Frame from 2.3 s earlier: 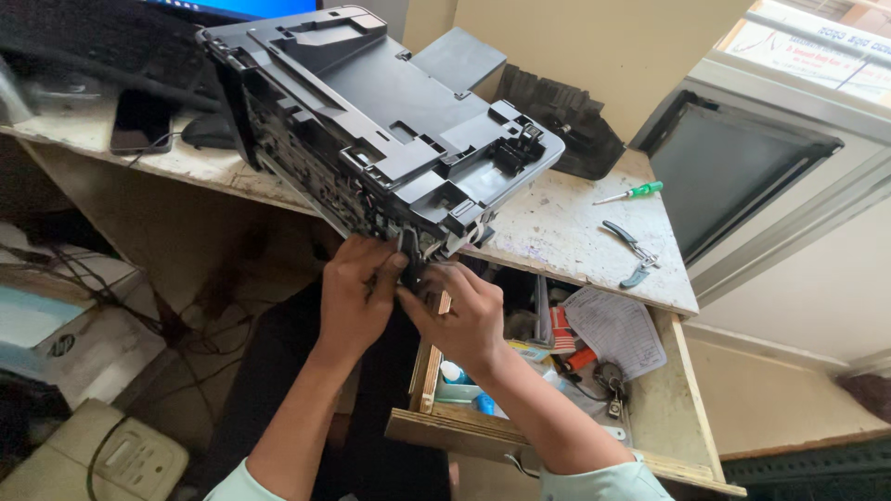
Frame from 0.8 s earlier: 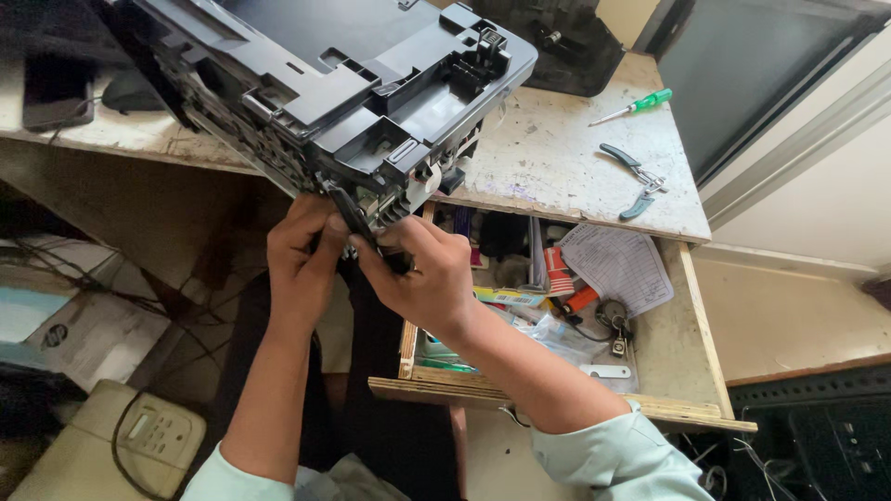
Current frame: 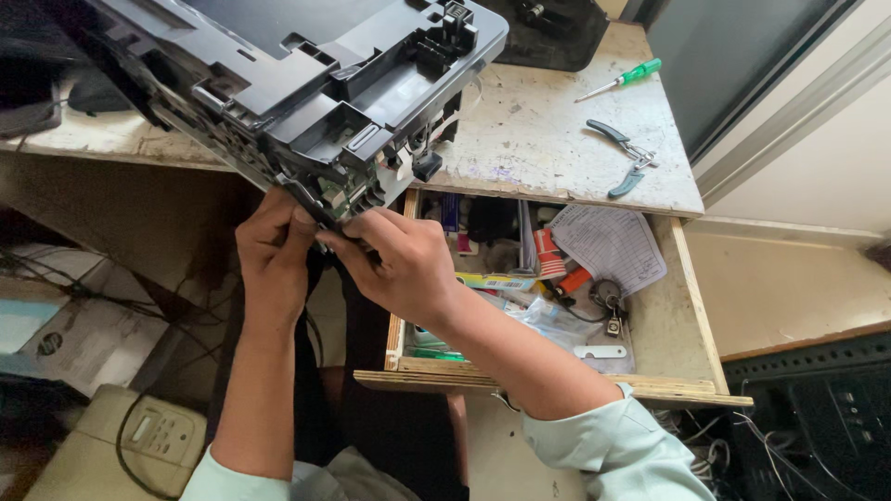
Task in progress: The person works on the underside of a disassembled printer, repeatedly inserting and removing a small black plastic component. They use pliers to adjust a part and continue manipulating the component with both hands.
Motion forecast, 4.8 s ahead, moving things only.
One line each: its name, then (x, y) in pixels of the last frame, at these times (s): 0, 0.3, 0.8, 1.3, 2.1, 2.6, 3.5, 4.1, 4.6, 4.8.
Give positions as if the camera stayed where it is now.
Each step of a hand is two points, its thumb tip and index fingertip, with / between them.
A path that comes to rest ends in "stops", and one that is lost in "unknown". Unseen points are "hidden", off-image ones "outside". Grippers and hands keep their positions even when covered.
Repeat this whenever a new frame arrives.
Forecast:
small black plastic hinge piece: (312, 205) (312, 206) (316, 206) (325, 207) (327, 201) (329, 199) (326, 197) (330, 203) stops
left hand: (314, 206)/(327, 214) (318, 208)/(329, 204) (319, 209)/(332, 207) (317, 215)/(326, 216) (301, 204)/(310, 187) (305, 206)/(306, 184) (292, 198)/(297, 188) (309, 212)/(310, 189) (293, 241)/(313, 198) (316, 237)/(319, 193)
right hand: (327, 238)/(352, 237) (329, 237)/(351, 237) (333, 235)/(354, 233) (333, 230)/(355, 223) (321, 220)/(348, 225) (332, 219)/(345, 217) (332, 223)/(345, 235) (328, 231)/(323, 214) (322, 230)/(329, 228) (322, 229)/(325, 230)

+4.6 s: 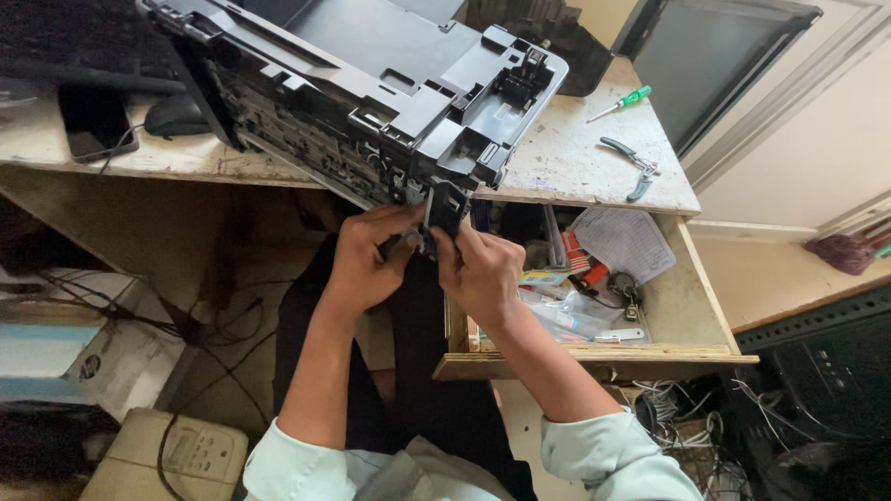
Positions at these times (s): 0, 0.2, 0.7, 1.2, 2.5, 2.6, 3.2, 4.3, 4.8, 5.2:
left hand: (408, 243)/(431, 206) (426, 239)/(432, 202) (429, 227)/(427, 209) (435, 216)/(427, 210) (459, 211)/(432, 199) (475, 214)/(433, 196) (472, 210)/(434, 197) (471, 211)/(436, 202) (423, 232)/(429, 204) (410, 243)/(428, 203)
right hand: (439, 232)/(447, 229) (440, 230)/(444, 231) (441, 233)/(440, 218) (441, 240)/(451, 208) (441, 263)/(446, 233) (442, 266)/(441, 249) (439, 271)/(436, 250) (432, 265)/(436, 239) (444, 245)/(455, 218) (444, 247)/(460, 216)

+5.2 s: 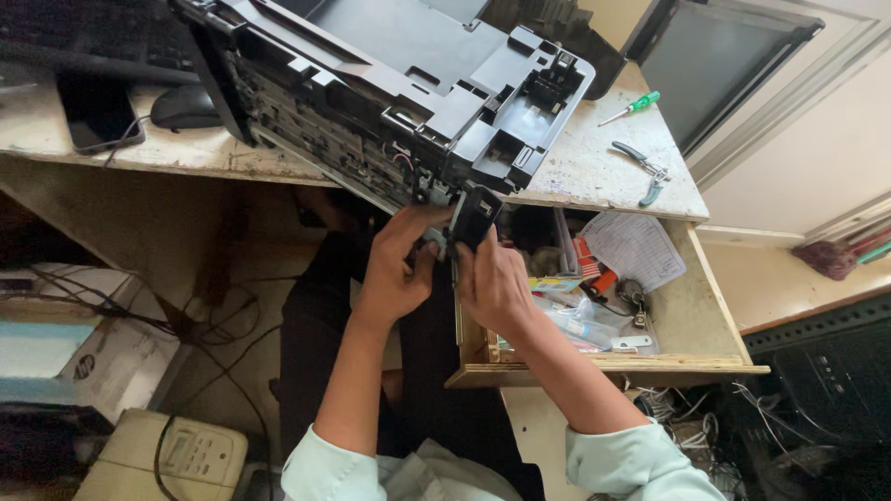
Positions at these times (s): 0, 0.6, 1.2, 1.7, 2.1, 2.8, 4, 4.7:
small black plastic hinge piece: (473, 217) (474, 219) (473, 217) (476, 216) (508, 219) (509, 218) (505, 232) (503, 223)
left hand: (431, 247)/(453, 207) (435, 247)/(450, 210) (433, 245)/(438, 192) (433, 240)/(425, 206) (436, 235)/(416, 198) (420, 248)/(388, 215) (441, 246)/(433, 221) (439, 239)/(430, 220)
right hand: (461, 250)/(480, 219) (464, 254)/(468, 221) (463, 253)/(470, 223) (464, 247)/(461, 228) (499, 249)/(495, 229) (518, 265)/(520, 233) (494, 259)/(492, 242) (490, 253)/(492, 229)

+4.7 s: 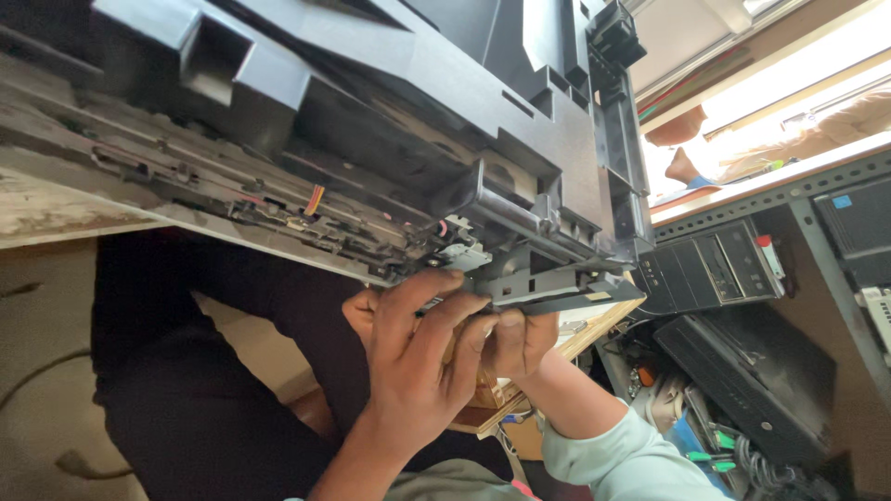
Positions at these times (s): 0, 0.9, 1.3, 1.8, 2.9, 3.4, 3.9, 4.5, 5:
small black plastic hinge piece: (560, 292) (557, 292) (561, 295) (561, 292) (525, 279) (527, 275) (527, 287) (544, 309) (522, 303)
left hand: (484, 324)/(477, 302) (479, 329)/(477, 293) (440, 338)/(468, 298) (457, 334)/(467, 298) (484, 306)/(469, 294) (499, 306)/(473, 303) (501, 308)/(480, 300) (498, 308)/(475, 301) (529, 318)/(494, 285)
right hand: (515, 314)/(505, 278) (509, 315)/(495, 286) (513, 314)/(503, 283) (508, 314)/(503, 283) (487, 302)/(480, 279) (523, 290)/(525, 291) (529, 299)/(539, 295) (567, 305)/(631, 299) (540, 285)/(590, 258)

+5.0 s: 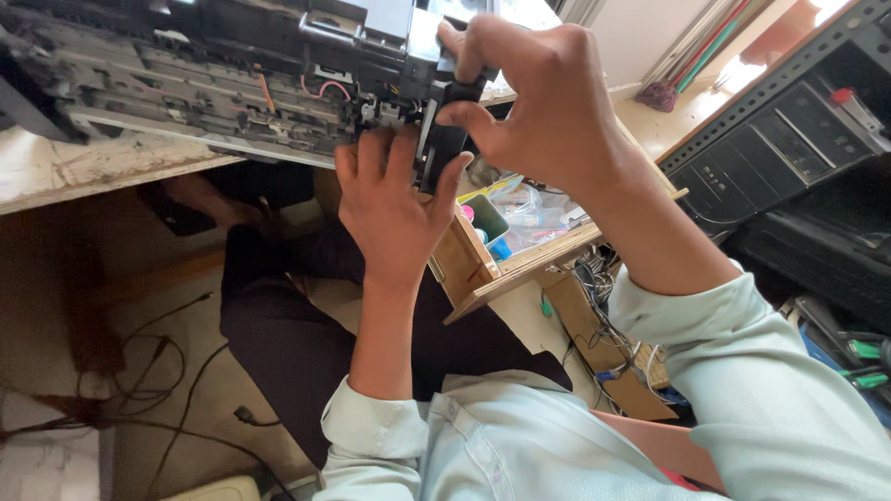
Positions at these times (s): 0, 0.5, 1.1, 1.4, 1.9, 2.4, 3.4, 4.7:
small black plastic hinge piece: (445, 139) (445, 132) (448, 137) (443, 136) (446, 136) (449, 128) (448, 121) (450, 115)
left hand: (466, 156)/(415, 130) (457, 169)/(406, 139) (427, 169)/(413, 151) (412, 169)/(407, 154) (434, 165)/(418, 133) (440, 146)/(425, 121) (430, 154)/(427, 113) (428, 143)/(428, 121)
right hand: (453, 118)/(480, 76) (445, 113)/(450, 73) (439, 124)/(446, 72) (439, 121)/(448, 80) (435, 121)/(444, 74) (444, 113)/(457, 72) (424, 134)/(466, 80) (449, 144)/(440, 131)

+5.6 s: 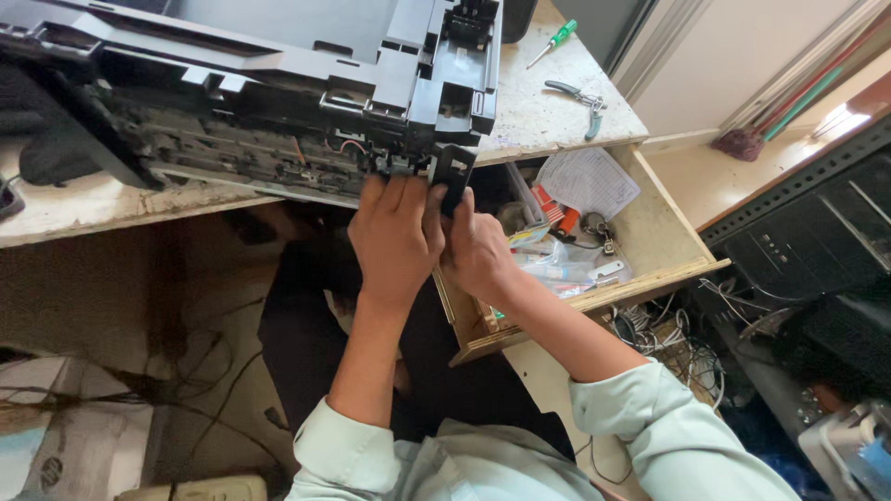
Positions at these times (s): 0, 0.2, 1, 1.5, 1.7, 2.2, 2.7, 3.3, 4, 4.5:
left hand: (437, 188)/(427, 189) (432, 188)/(427, 186) (405, 222)/(432, 169) (438, 200)/(434, 168) (446, 183)/(436, 162) (433, 182)/(430, 158) (404, 211)/(422, 180) (404, 221)/(422, 180) (396, 232)/(423, 177) (399, 234)/(420, 179)

